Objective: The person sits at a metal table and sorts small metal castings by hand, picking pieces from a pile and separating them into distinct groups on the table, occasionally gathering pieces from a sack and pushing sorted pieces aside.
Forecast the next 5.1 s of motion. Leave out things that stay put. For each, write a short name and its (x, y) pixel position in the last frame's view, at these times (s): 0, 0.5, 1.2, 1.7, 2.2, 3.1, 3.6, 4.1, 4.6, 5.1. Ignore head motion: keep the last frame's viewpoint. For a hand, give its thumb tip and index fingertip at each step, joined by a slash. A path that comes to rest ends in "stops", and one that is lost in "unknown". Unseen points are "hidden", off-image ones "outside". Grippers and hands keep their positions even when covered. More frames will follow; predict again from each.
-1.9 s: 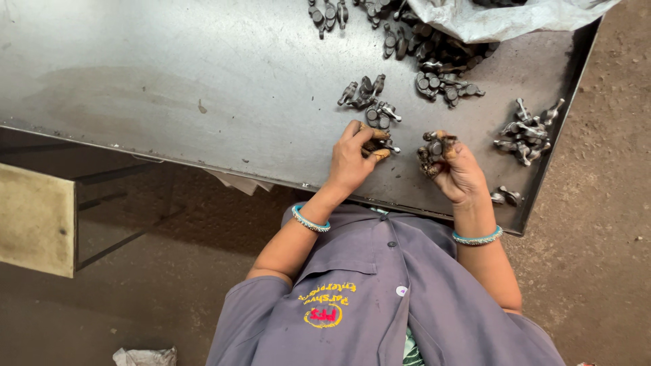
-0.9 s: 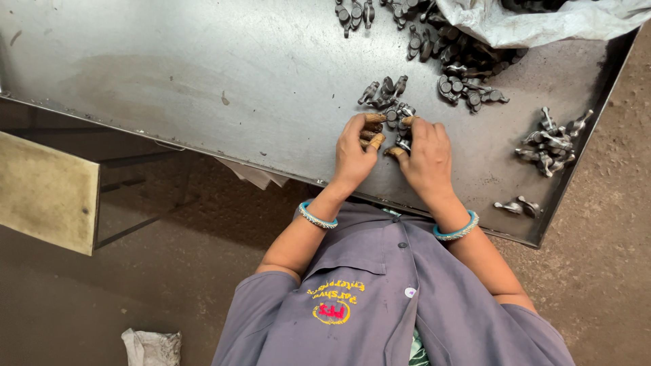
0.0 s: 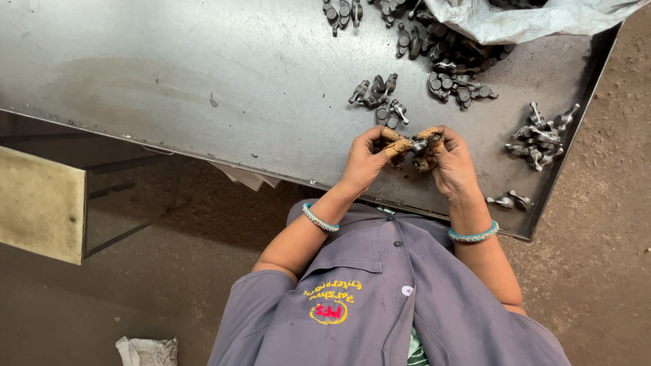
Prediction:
small metal casting: (418, 145) (485, 55) hidden hidden hidden hidden hidden hidden hidden hidden
small metal casting: (399, 111) (399, 111) (411, 130) (418, 143) hidden hidden hidden hidden hidden hidden
small metal casting: hidden hidden hidden hidden hidden hidden (401, 112) (423, 129) (419, 141) hidden
left hand: (403, 143)/(404, 136) (384, 134)/(376, 126) (403, 145)/(404, 119) (393, 146)/(386, 125) (370, 120)/(363, 80) (374, 120)/(370, 91) (376, 124)/(373, 93) (389, 134)/(388, 105) (383, 138)/(375, 116) (377, 129)/(366, 109)
right hand: (433, 133)/(426, 132) (478, 93)/(486, 80) (430, 132)/(433, 123) (424, 136)/(427, 117) (393, 131)/(403, 105) (448, 78)/(461, 53) (404, 119)/(415, 95) (422, 135)/(441, 124) (430, 134)/(422, 127) (397, 102)/(407, 88)

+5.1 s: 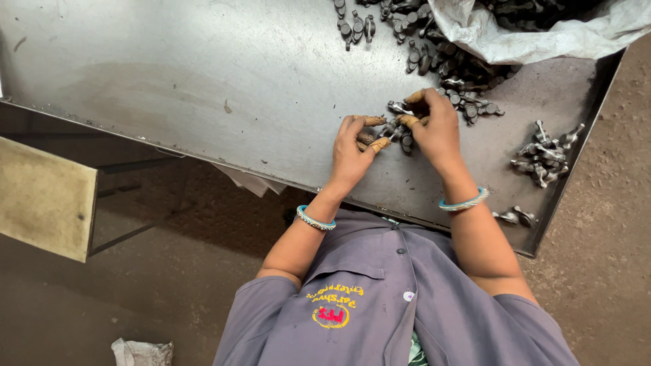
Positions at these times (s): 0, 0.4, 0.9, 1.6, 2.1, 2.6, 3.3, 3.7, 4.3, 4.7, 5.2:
small metal casting: (401, 108) (420, 134) (427, 152) hidden hidden hidden hidden hidden hidden hidden hidden
small metal casting: hidden hidden (406, 141) (413, 137) (443, 150) (436, 153) (541, 137) hidden hidden hidden hidden
small metal casting: hidden hidden hidden (393, 130) (394, 133) (393, 132) (397, 131) (406, 140) (467, 133) hidden hidden
small metal casting: hidden hidden hidden hidden hidden hidden (380, 123) (399, 131) stops
left hand: (384, 141)/(375, 121) (396, 145)/(395, 122) (394, 156)/(385, 130) (390, 157)/(389, 119) (394, 154)/(388, 121) (385, 148)/(377, 125) (377, 133)/(374, 127) (387, 141)/(391, 134) (392, 147)/(380, 130) (380, 144)/(385, 122) (387, 138)/(389, 128)
right hand: (405, 115)/(415, 102) (425, 127)/(425, 123) (430, 144)/(433, 137) (410, 144)/(426, 131) (453, 153)/(446, 137) (444, 153)/(447, 136) (521, 136)/(530, 130) (418, 146)/(418, 131) (467, 122)/(476, 120) (466, 101)/(509, 79) (415, 148)/(430, 117)

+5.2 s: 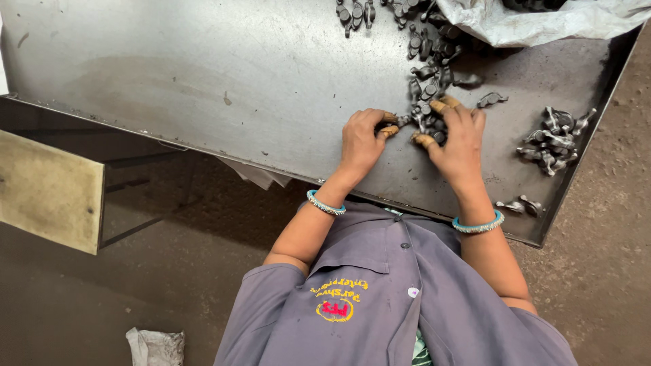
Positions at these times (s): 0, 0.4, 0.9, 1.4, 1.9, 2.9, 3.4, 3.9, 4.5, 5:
small metal casting: (399, 121) (410, 142) (445, 159) hidden hidden hidden hidden hidden hidden hidden
small metal casting: hidden hidden hidden hidden hidden (438, 140) (430, 154) hidden hidden hidden
small metal casting: hidden hidden hidden hidden hidden hidden (434, 143) (432, 143) (447, 148) (482, 91)
left hand: (390, 128)/(391, 118) (397, 134)/(403, 131) (412, 145)/(402, 125) (412, 129)/(407, 122) (414, 148)/(416, 145) (418, 152)/(418, 124) (420, 160)/(423, 141) (408, 153)/(406, 129) (410, 150)/(406, 129) (414, 143)/(426, 92)
right hand: (419, 138)/(434, 105) (421, 154)/(429, 125) (444, 156)/(451, 148) (445, 144)/(454, 127) (441, 155)/(437, 145) (449, 141)/(457, 132) (445, 154)/(450, 147) (431, 153)/(444, 131) (453, 151)/(454, 138) (462, 115)/(488, 85)

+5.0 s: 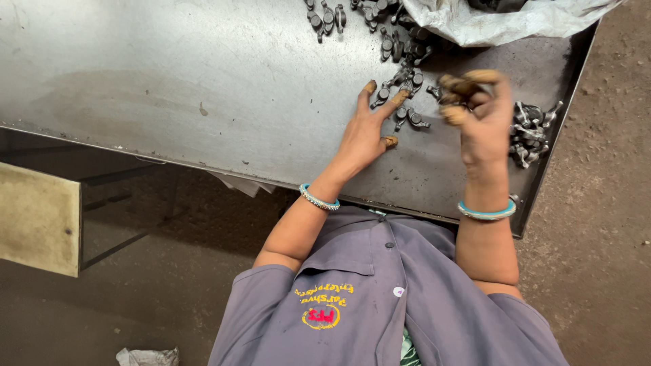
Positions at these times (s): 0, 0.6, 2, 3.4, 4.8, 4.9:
small metal casting: (417, 120) (430, 135) hidden hidden hidden hidden
pile of dark metal castings: hidden hidden hidden outside (339, 93) (339, 93)
left hand: (394, 143)/(403, 93) (384, 142)/(401, 105) (390, 148)/(388, 135) (397, 173)/(397, 161) (399, 186)/(404, 172) (396, 184)/(401, 171)
right hand: (437, 114)/(461, 84) (440, 123)/(432, 115) (413, 130)/(413, 121) (330, 17)/outside outside outside

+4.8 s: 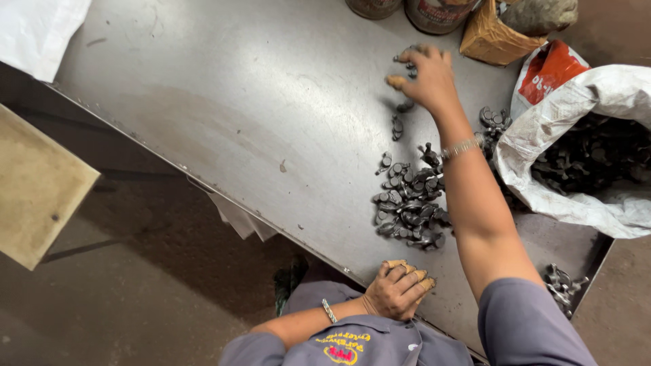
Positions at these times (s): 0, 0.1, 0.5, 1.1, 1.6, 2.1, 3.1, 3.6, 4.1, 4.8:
pile of dark metal castings: (412, 203) (412, 203) (412, 203) (414, 195) (444, 214) (432, 203) stops
small metal casting: hidden hidden hidden hidden hidden (467, 266) (450, 278) (427, 294) hidden hidden
small metal casting: hidden hidden hidden hidden hidden hidden hidden hidden (452, 245) (449, 272)
left hand: (419, 294)/(429, 282) (417, 291)/(426, 280) (415, 290)/(423, 280) (405, 281)/(411, 264) (419, 169)/(396, 133) (439, 113)/(424, 110) (428, 268)/(436, 249) (414, 263)/(424, 242) (395, 261)/(405, 232) (420, 263)/(426, 245)
right hand: (377, 84)/(394, 58) (367, 65)/(387, 23) (403, 110)/(428, 94) (417, 150)/(433, 137) (470, 252)/(484, 229) (458, 262)/(470, 257) (459, 275)/(453, 262) (434, 290)/(432, 280) (448, 254)/(454, 239) (432, 280)/(455, 257)

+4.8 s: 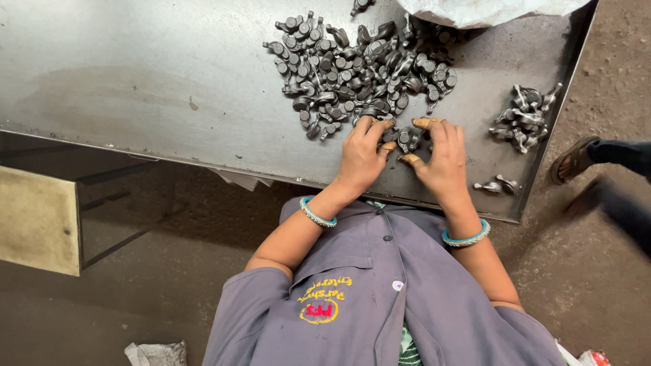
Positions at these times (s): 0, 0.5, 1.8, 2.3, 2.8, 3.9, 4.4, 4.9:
small metal casting: (419, 142) (432, 137) hidden hidden hidden hidden hidden hidden
small metal casting: hidden hidden (424, 139) (415, 156) hidden hidden hidden hidden
small metal casting: hidden hidden hidden hidden (409, 133) (416, 152) hidden hidden
small metal casting: hidden hidden hidden hidden hidden (400, 129) (385, 126) (404, 123)
left hand: (390, 145)/(388, 124) (381, 151)/(381, 134) (388, 152)/(389, 133) (396, 150)/(394, 124) (368, 138)/(365, 108) (385, 143)/(379, 119) (369, 140)/(362, 111) (387, 145)/(377, 119)
right hand: (407, 158)/(419, 125) (430, 151)/(450, 121) (417, 146)/(427, 129) (421, 163)/(419, 148) (404, 146)/(414, 120) (424, 149)/(419, 138) (397, 131)/(386, 114) (412, 137)/(422, 108)

